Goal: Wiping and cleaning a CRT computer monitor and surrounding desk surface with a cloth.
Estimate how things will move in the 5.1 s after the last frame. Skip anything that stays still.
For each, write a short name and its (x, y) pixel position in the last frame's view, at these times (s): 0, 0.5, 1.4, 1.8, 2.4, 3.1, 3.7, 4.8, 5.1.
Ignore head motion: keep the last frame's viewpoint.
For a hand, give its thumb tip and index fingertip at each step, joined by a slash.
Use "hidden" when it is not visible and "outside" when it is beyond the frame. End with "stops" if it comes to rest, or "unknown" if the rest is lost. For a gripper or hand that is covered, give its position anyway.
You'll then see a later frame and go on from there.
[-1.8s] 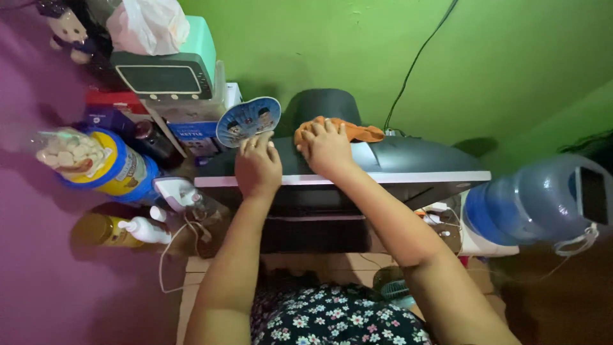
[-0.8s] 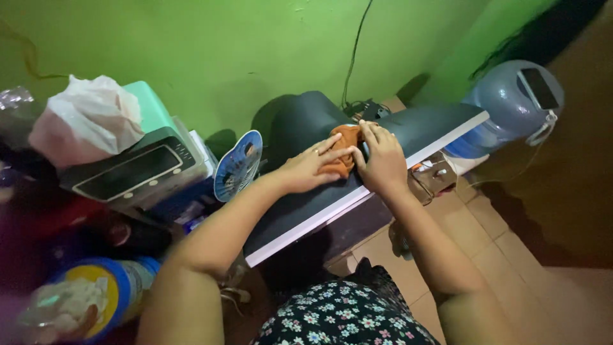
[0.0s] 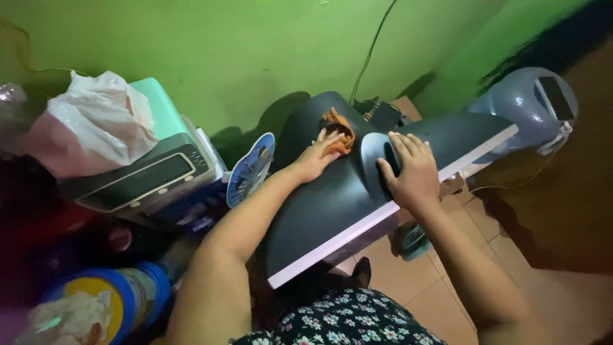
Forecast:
orange cloth: (336, 131) (318, 143) (313, 142) (305, 129) (306, 121) (332, 140) (343, 129) (347, 117) (306, 115)
left hand: (338, 153)/(341, 133) (323, 168)/(326, 150) (322, 163)/(319, 144) (314, 138)/(302, 123) (317, 136)/(307, 121) (334, 163)/(337, 143) (346, 153)/(349, 132) (341, 138)/(357, 124) (315, 140)/(315, 120)
right hand: (381, 160)/(394, 132) (384, 162)/(393, 137) (340, 192)/(347, 161) (341, 190)/(348, 165) (340, 188)/(348, 163) (341, 189)/(348, 165) (340, 188)/(348, 164) (342, 190)/(348, 168) (346, 189)/(351, 166)

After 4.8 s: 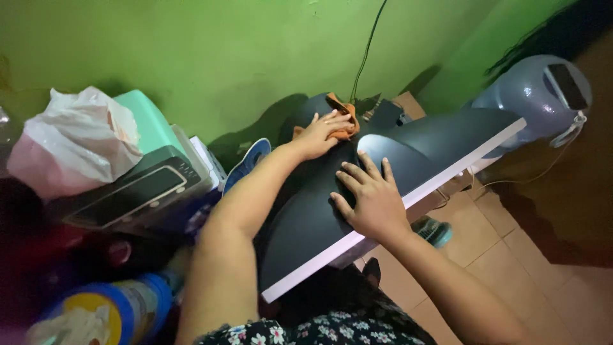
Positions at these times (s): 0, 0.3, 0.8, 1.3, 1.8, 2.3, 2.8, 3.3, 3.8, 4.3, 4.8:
orange cloth: (340, 118) (298, 118) (298, 149) (303, 165) (313, 170) (322, 167) (316, 169) (301, 190) (284, 216) (279, 222) (299, 202)
left hand: (335, 140)/(351, 125) (310, 144)/(308, 123) (309, 162)/(298, 145) (311, 177)/(301, 165) (309, 188)/(314, 169) (314, 182)/(323, 168) (310, 179)/(318, 170) (298, 199)/(299, 187) (284, 234)/(282, 213) (278, 239)/(274, 219) (305, 223)/(304, 204)
right hand: (334, 198)/(340, 173) (338, 196)/(343, 172) (343, 194)/(347, 171) (342, 196)/(346, 172) (343, 195)/(347, 172) (343, 195)/(346, 172) (344, 193)/(348, 170) stops

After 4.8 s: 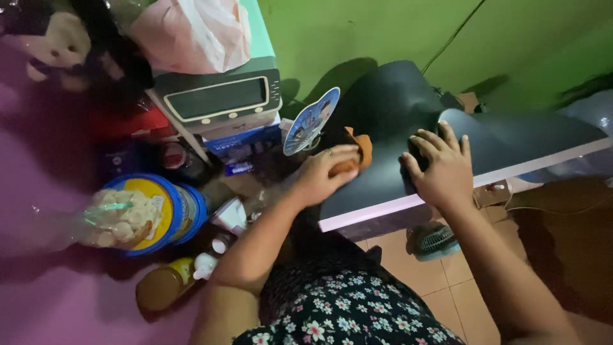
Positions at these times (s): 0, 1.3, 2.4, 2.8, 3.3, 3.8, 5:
orange cloth: (353, 153) (332, 153) (307, 174) (322, 159) (373, 139) (341, 161) (365, 157)
left hand: (355, 174)/(357, 157) (324, 160)/(335, 156) (304, 186)/(305, 177) (317, 170)/(322, 158) (384, 160)/(382, 137) (347, 187)/(340, 160) (378, 184)/(379, 153)
right hand: (404, 157)/(413, 138) (408, 157)/(417, 140) (410, 154)/(418, 139) (411, 156)/(415, 139) (411, 158)/(416, 139) (416, 156)/(421, 138) (425, 154)/(432, 131)

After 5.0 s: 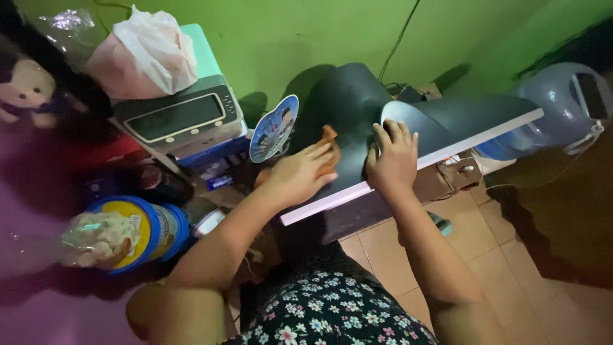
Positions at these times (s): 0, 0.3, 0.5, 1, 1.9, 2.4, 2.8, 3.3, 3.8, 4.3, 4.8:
orange cloth: (320, 156) (349, 149) (314, 169) (348, 147) (301, 151) (337, 132) (326, 145) (329, 138) (334, 141) (306, 155) (330, 146)
left hand: (334, 178)/(333, 151) (361, 175)/(366, 150) (325, 200)/(326, 172) (362, 177)/(367, 148) (300, 158)/(307, 154) (341, 154)/(348, 137) (334, 172)/(337, 152) (337, 152)/(334, 133) (359, 174)/(358, 142) (315, 172)/(311, 148) (334, 174)/(338, 148)

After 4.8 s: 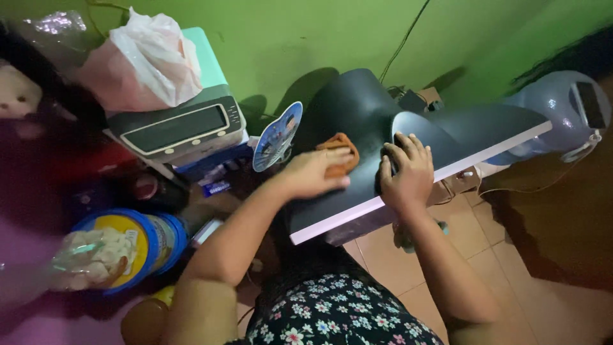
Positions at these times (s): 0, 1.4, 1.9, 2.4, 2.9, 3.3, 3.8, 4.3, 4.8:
orange cloth: (339, 155) (319, 147) (331, 131) (347, 112) (343, 78) (377, 100) (366, 91) (314, 147) (355, 90)
left hand: (343, 185)/(346, 157) (321, 152)/(328, 157) (309, 168)/(314, 175) (352, 137)/(359, 124) (352, 93)/(351, 78) (383, 111)/(392, 105) (373, 109)/(381, 100) (313, 110)/(314, 121) (363, 116)/(368, 96)

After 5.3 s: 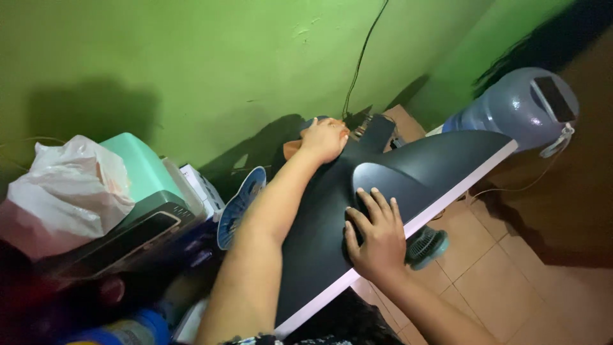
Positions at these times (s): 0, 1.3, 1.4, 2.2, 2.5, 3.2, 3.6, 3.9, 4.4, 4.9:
orange cloth: (316, 139) (326, 132) (311, 121) (288, 201) (294, 186) (336, 177) (336, 139) (340, 138) (337, 247) (303, 284)
left hand: (346, 138)/(344, 130) (331, 153)/(338, 139) (323, 141)/(325, 127) (290, 168)/(288, 174) (294, 167)/(298, 180) (301, 171)/(302, 162) (301, 264)/(282, 235) (302, 259)/(284, 229) (283, 256)/(279, 230) (278, 253)/(285, 232)
right hand: (348, 225)/(349, 210) (348, 229)/(349, 213) (348, 229)/(349, 214) (347, 223)/(348, 209) (346, 222)/(347, 207) (320, 224)/(323, 190) (316, 176)/(329, 139) (323, 168)/(329, 155) (354, 273)/(354, 251) (298, 313)/(292, 289)

